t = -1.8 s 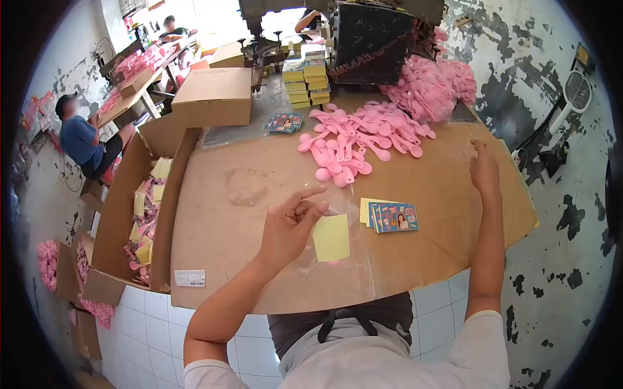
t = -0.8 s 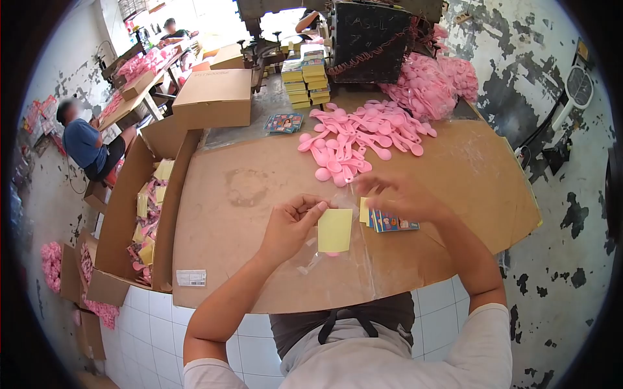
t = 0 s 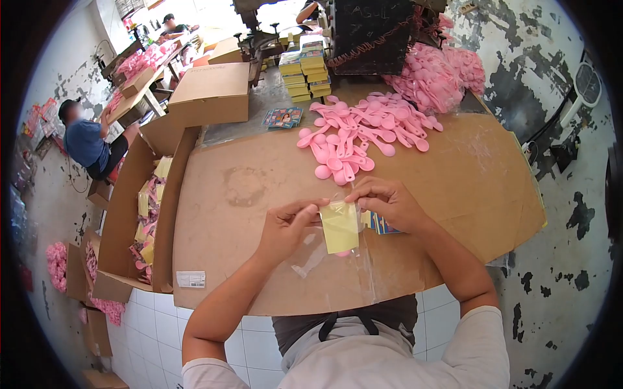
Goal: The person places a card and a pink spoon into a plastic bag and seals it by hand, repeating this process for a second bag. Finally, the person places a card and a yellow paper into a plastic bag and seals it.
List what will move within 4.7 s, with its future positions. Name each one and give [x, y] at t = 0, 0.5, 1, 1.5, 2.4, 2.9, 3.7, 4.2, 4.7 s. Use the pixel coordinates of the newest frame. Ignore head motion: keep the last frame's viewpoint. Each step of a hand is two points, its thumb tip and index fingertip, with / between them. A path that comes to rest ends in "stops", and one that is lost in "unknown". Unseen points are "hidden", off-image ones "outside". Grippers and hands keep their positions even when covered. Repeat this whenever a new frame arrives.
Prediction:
clear bag packed with yellow-backed card and pink spoon: [340, 227] [341, 223] [244, 187] hidden hidden hidden hidden hidden hidden
small clear plastic bag: [311, 256] [311, 256] [311, 256] [311, 256] [300, 246] [296, 248] [320, 241] [330, 241] [326, 239]
blue picture card with yellow back: [388, 227] [388, 227] [388, 227] [388, 227] [388, 227] [389, 214] [359, 214] [349, 208] [329, 239]
left hand: [316, 209]/[325, 201] [320, 211]/[325, 197] [231, 188]/[230, 174] [211, 172]/[188, 152] [318, 222]/[316, 215] [329, 220]/[327, 197] [335, 224]/[333, 199] [333, 219]/[328, 194] [329, 217]/[326, 194]
right hand: [358, 204]/[349, 200] [355, 217]/[346, 194] [500, 364]/[487, 372] outside [426, 256]/[422, 242] [395, 202]/[396, 194] [357, 216]/[349, 203] [357, 204]/[351, 189] [355, 211]/[350, 203]

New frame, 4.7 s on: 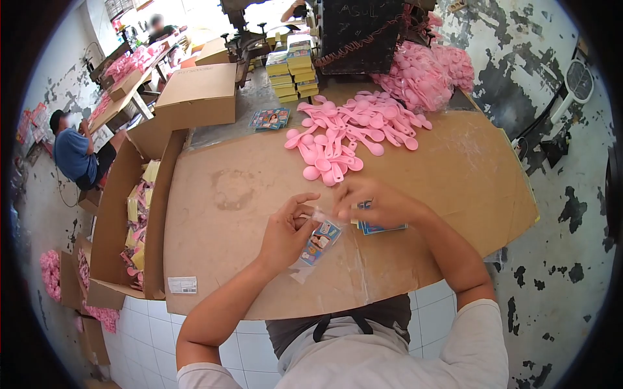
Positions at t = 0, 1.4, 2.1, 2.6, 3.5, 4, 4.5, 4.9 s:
small clear plastic bag: [316, 245] [316, 251] [323, 256] [326, 215] [323, 261] [328, 267] [328, 247] [329, 237]
blue picture card with yellow back: [319, 242] [315, 254] [323, 261] [329, 219] [324, 266] [327, 272] [328, 252] [329, 240]
pink plastic spoon: hidden [331, 203] [321, 256] [324, 214] [333, 242] [330, 234] [327, 227] [324, 216]
left hand: [318, 219]/[315, 196] [323, 217]/[326, 207] [327, 229]/[334, 209] [327, 236]/[327, 198] [328, 238]/[329, 203] [337, 243]/[334, 209] [319, 220]/[319, 197] [316, 211]/[323, 210]
right hand: [345, 213]/[340, 204] [348, 192]/[339, 173] [348, 222]/[342, 218] [350, 208]/[347, 199] [357, 190]/[356, 177] [347, 210]/[348, 199] [490, 159]/[489, 144] [427, 165]/[421, 153]

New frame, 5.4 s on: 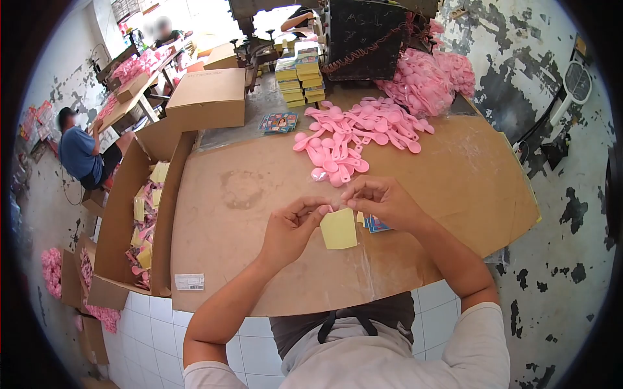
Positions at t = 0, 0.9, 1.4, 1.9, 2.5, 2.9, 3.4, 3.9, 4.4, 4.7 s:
small clear plastic bag: [338, 225] [342, 228] [339, 217] [143, 184] hidden hidden hidden hidden hidden hidden
blue picture card with yellow back: [339, 229] [343, 230] [339, 220] [143, 187] hidden hidden hidden hidden hidden hidden
stack of clear plastic bags: hidden hidden hidden hidden hidden [287, 49] [284, 40] [279, 29] [267, 148] [288, 189]
clear plastic outer wrapper: hidden hidden hidden hidden hidden [287, 49] [284, 40] [279, 29] [267, 148] [288, 189]
left hand: [323, 209]/[328, 202] [324, 212]/[331, 200] [326, 210]/[329, 193] [143, 196]/[140, 185] [261, 74]/[254, 75] [293, 47]/[287, 55] [293, 50]/[289, 53] [276, 22]/[268, 19] [247, 176]/[243, 152] [275, 213]/[269, 188]
right hand: [350, 205]/[345, 198] [356, 209]/[351, 200] [352, 220]/[341, 192] [412, 229]/[409, 212] [433, 234]/[437, 223] [430, 236]/[436, 223] [430, 235]/[435, 223] [446, 232]/[450, 222] [391, 4]/outside [380, 1]/outside

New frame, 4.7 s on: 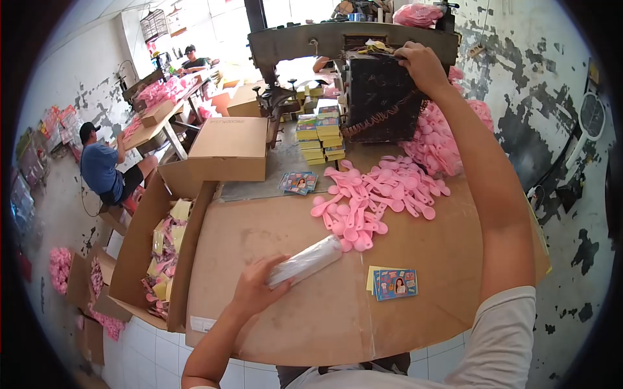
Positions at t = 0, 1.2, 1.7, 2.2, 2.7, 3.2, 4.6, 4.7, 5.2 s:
stack of clear plastic bags: [304, 262] [287, 269] [290, 271] [292, 271] [293, 268] [295, 267] [299, 269] stops
black pen-like tool: [397, 53] [262, 264] [273, 251] [260, 274] hidden hidden hidden [361, 212] [383, 44]
clear plastic outer wrapper: [304, 262] [287, 269] [290, 271] [292, 271] [293, 268] [295, 267] [299, 269] stops
left hand: [290, 281]/[285, 260] [282, 290]/[275, 263] [283, 290]/[275, 266] [283, 290]/[276, 268] [282, 289]/[276, 273] [281, 290]/[277, 272] [282, 293]/[282, 289] [284, 293]/[283, 290] [286, 296]/[289, 291]
right hand: [401, 60]/[397, 50] [254, 277]/[257, 265] [269, 250]/[266, 242] [260, 256]/[273, 281] [231, 265]/[261, 281] [233, 257]/[264, 275] [354, 225]/[363, 235] [361, 207]/[362, 220] [387, 50]/[381, 39]

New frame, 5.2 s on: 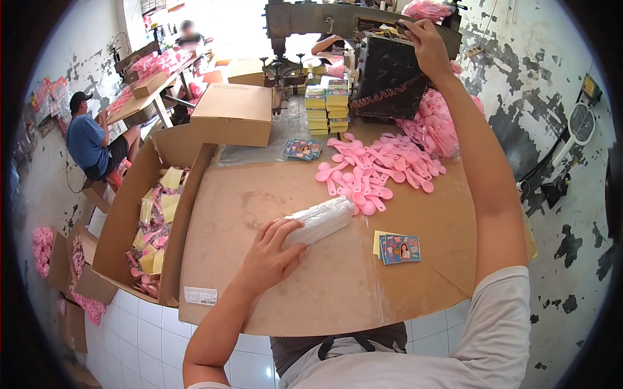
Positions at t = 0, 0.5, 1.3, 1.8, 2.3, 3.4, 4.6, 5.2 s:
stack of clear plastic bags: [315, 223] [314, 219] [314, 219] [306, 220] [311, 227] [305, 258] [300, 258] [300, 241]
black pen-like tool: [404, 27] [386, 31] [389, 33] hidden hidden hidden hidden hidden
clear plastic outer wrapper: [315, 223] [314, 219] [314, 219] [306, 220] [320, 231] [329, 266] [332, 273] [328, 271]
left hand: [297, 256]/[301, 249] [295, 254]/[300, 247] [296, 255]/[299, 248] [299, 256]/[300, 248] [298, 235]/[284, 213] [284, 279]/[290, 264] [295, 281]/[289, 253] [287, 251]/[281, 232]
right hand: [407, 33]/[403, 23] [396, 33]/[388, 27] [394, 44]/[390, 32] [331, 236]/[324, 230] [361, 239]/[355, 234] [372, 295]/[365, 281] [371, 309]/[366, 304] [367, 314]/[362, 308]

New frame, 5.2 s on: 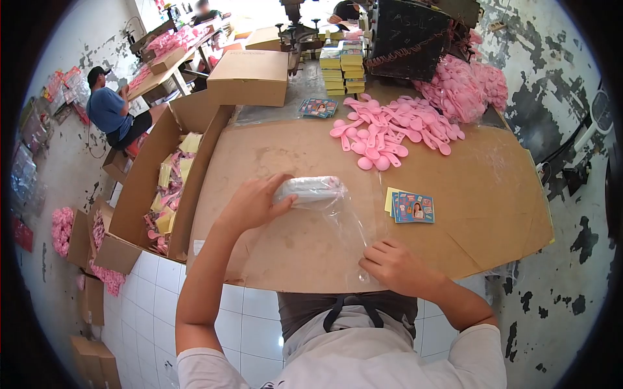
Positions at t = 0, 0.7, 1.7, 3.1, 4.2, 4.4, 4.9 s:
stack of clear plastic bags: [309, 191] [305, 181] [288, 167] [337, 155] [320, 190] [285, 188] [274, 140]
clear plastic outer wrapper: [335, 222] [326, 217] [316, 209] [288, 199] [358, 156] [372, 188] [451, 285]
left hand: [295, 200]/[290, 181] [293, 187]/[287, 172] [307, 209]/[311, 186] [287, 223]/[298, 213] [305, 187]/[315, 185] [266, 178]/[282, 180] [271, 131]/[274, 135]
right hand: [373, 273]/[368, 265] [352, 295]/[350, 288] [307, 175]/[311, 165] [367, 152]/[342, 156] [359, 178]/[347, 164] [415, 173]/[399, 160] [501, 271]/[494, 256]

